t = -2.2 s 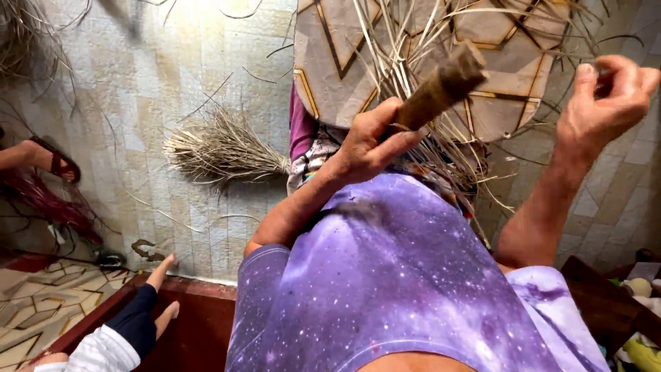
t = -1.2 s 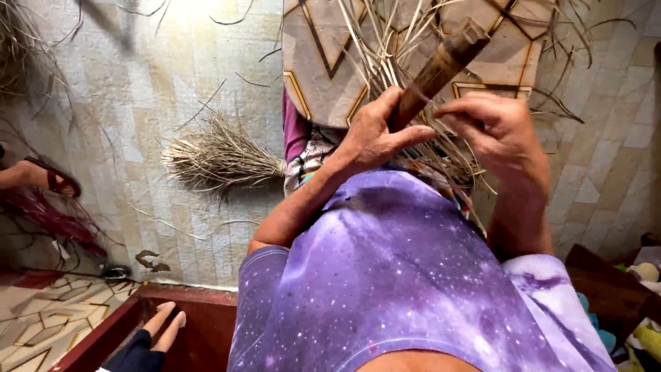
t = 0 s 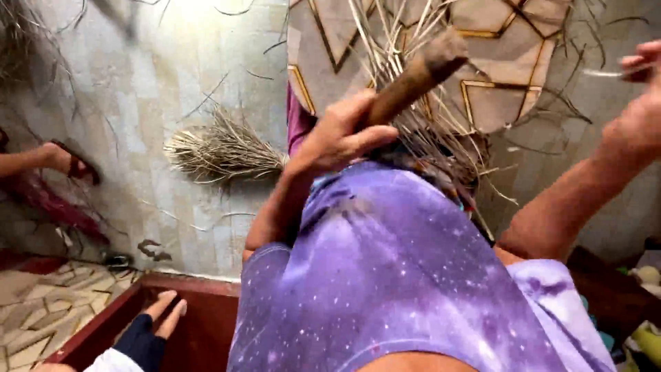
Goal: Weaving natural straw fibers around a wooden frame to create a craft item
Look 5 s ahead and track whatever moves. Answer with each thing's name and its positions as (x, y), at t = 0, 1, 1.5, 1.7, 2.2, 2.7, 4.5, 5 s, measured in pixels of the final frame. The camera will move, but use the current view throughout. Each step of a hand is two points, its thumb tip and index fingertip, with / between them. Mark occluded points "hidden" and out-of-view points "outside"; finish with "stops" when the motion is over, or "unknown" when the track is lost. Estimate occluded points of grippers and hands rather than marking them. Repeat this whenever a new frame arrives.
flat brown bamboo stick: (411, 85) (431, 64) (412, 101) (301, 98) (436, 57) (414, 49) hidden hidden
single pale straw strip: (609, 73) (389, 94) (463, 89) (599, 14) (422, 90) (346, 69) (626, 8) (404, 119)
left hand: (392, 130)/(377, 123) (421, 107)/(410, 110) (394, 142)/(400, 144) (336, 143)/(342, 148) (418, 88)/(409, 110) (403, 84)/(400, 99) unknown
right hand: (654, 45)/(634, 31) (418, 107)/(417, 116) (532, 40)/(522, 50) (656, 35)/(633, 41) (441, 93)/(434, 90) (447, 98)/(445, 98) (587, 90)/(591, 86) (445, 92)/(443, 96)

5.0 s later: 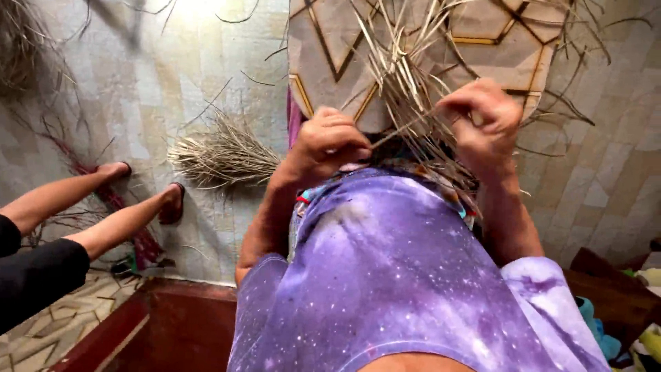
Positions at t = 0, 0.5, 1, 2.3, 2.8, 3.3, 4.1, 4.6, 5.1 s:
single pale straw strip: (401, 129) (368, 112) (340, 98) (319, 44) (332, 35) (348, 24) (365, 27) (350, 78) (344, 44)
partly woven straw bunch: (403, 83) (403, 83) (403, 83) (398, 69) (393, 69) (398, 67) stops
left hand: (372, 152)/(368, 152) (311, 114)/(303, 115) (378, 115)/(381, 122) (362, 68)/(355, 64) (373, 60)/(370, 57) (393, 59)/(388, 62) (401, 64)/(397, 66) (400, 78)/(397, 73) (401, 66)/(393, 70)
right hand: (441, 101)/(439, 106) (446, 98)/(451, 96) (412, 120)/(409, 128) (392, 81)/(415, 62) (396, 73)/(392, 66) (403, 79)/(400, 80) (404, 79)/(399, 81) (400, 79)/(397, 82) (400, 76)/(403, 79)

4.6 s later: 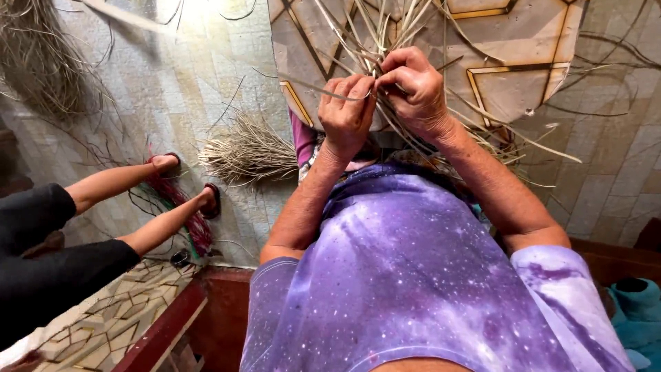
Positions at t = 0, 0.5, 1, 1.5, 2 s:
single pale straw strip: (322, 91) (311, 55) (335, 39) (335, 29) (337, 39)
left hand: (376, 83)/(372, 78) (377, 68)/(370, 73) (374, 67)/(365, 78) (353, 75)/(355, 83) (369, 70)/(371, 71)

